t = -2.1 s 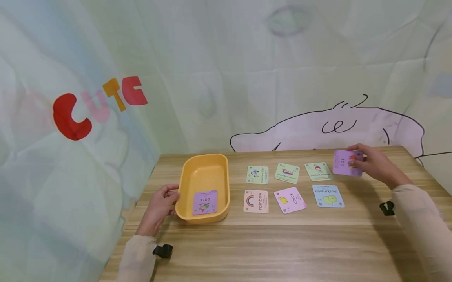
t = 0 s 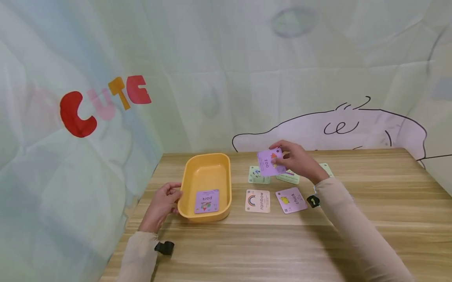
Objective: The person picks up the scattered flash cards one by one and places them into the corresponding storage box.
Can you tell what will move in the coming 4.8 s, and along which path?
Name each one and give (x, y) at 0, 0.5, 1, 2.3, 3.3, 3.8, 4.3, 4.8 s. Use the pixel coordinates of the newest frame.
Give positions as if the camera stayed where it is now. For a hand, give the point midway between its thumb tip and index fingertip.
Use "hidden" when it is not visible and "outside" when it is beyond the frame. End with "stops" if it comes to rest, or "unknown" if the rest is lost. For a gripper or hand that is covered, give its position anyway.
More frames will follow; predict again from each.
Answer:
purple zoo flash card: (272, 162) (248, 168) (230, 174) (212, 188) (211, 189) (206, 201) stops
right hand: (261, 156) (239, 160) (220, 167) (204, 181) stops

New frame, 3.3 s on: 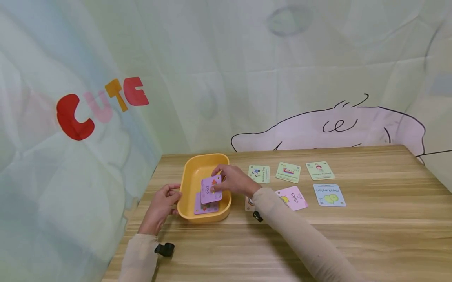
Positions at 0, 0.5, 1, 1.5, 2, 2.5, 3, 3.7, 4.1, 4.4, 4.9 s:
purple zoo flash card: (211, 190) (206, 201) stops
right hand: (204, 183) (204, 182) (204, 183) (204, 182) (215, 178) (247, 176) (276, 177) (304, 178) (315, 183) (316, 190) (317, 192)

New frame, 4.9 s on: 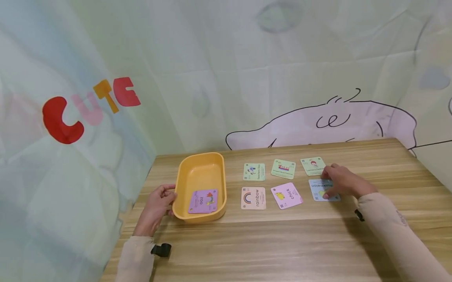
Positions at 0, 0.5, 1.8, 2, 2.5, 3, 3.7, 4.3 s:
blue muskmelon flash card: (324, 190) (326, 190) (327, 189) (326, 188) (324, 186) (322, 181) (318, 174) (305, 168)
right hand: (312, 188) (313, 187) (313, 183) (311, 182) (310, 178) (310, 174) (306, 167) (293, 162)

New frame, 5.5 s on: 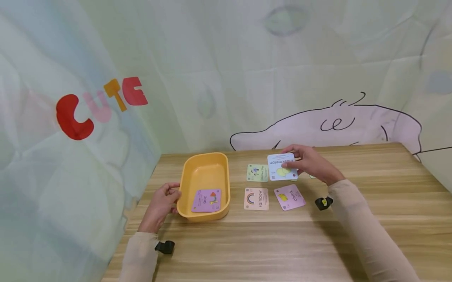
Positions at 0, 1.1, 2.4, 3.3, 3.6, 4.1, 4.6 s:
blue muskmelon flash card: (282, 167) (258, 170) (236, 177) (222, 183) (217, 184) (211, 186) (206, 187)
right hand: (272, 160) (248, 164) (225, 171) (210, 177) (206, 178) (200, 180) (196, 181)

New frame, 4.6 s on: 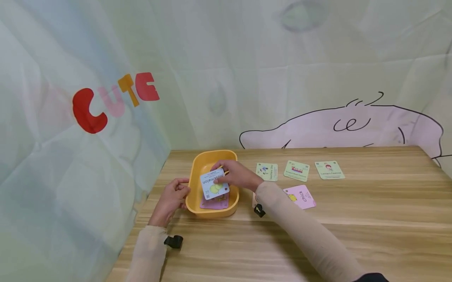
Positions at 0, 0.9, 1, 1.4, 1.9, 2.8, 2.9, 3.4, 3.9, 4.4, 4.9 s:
blue muskmelon flash card: (215, 184) (216, 186) (216, 186) (216, 186) (212, 197) stops
right hand: (205, 177) (206, 178) (206, 178) (206, 178) (207, 178) (208, 177) (210, 176) (230, 178) (253, 169) (279, 160) (303, 156)

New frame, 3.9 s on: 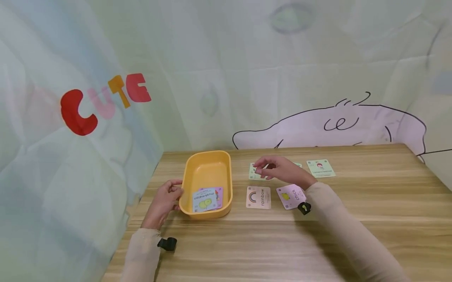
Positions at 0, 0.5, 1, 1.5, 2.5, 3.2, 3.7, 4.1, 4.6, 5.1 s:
right hand: (247, 169) (272, 160) (296, 155) (304, 160) (310, 167) (310, 167) (310, 166) (309, 166) (311, 165) (313, 163)

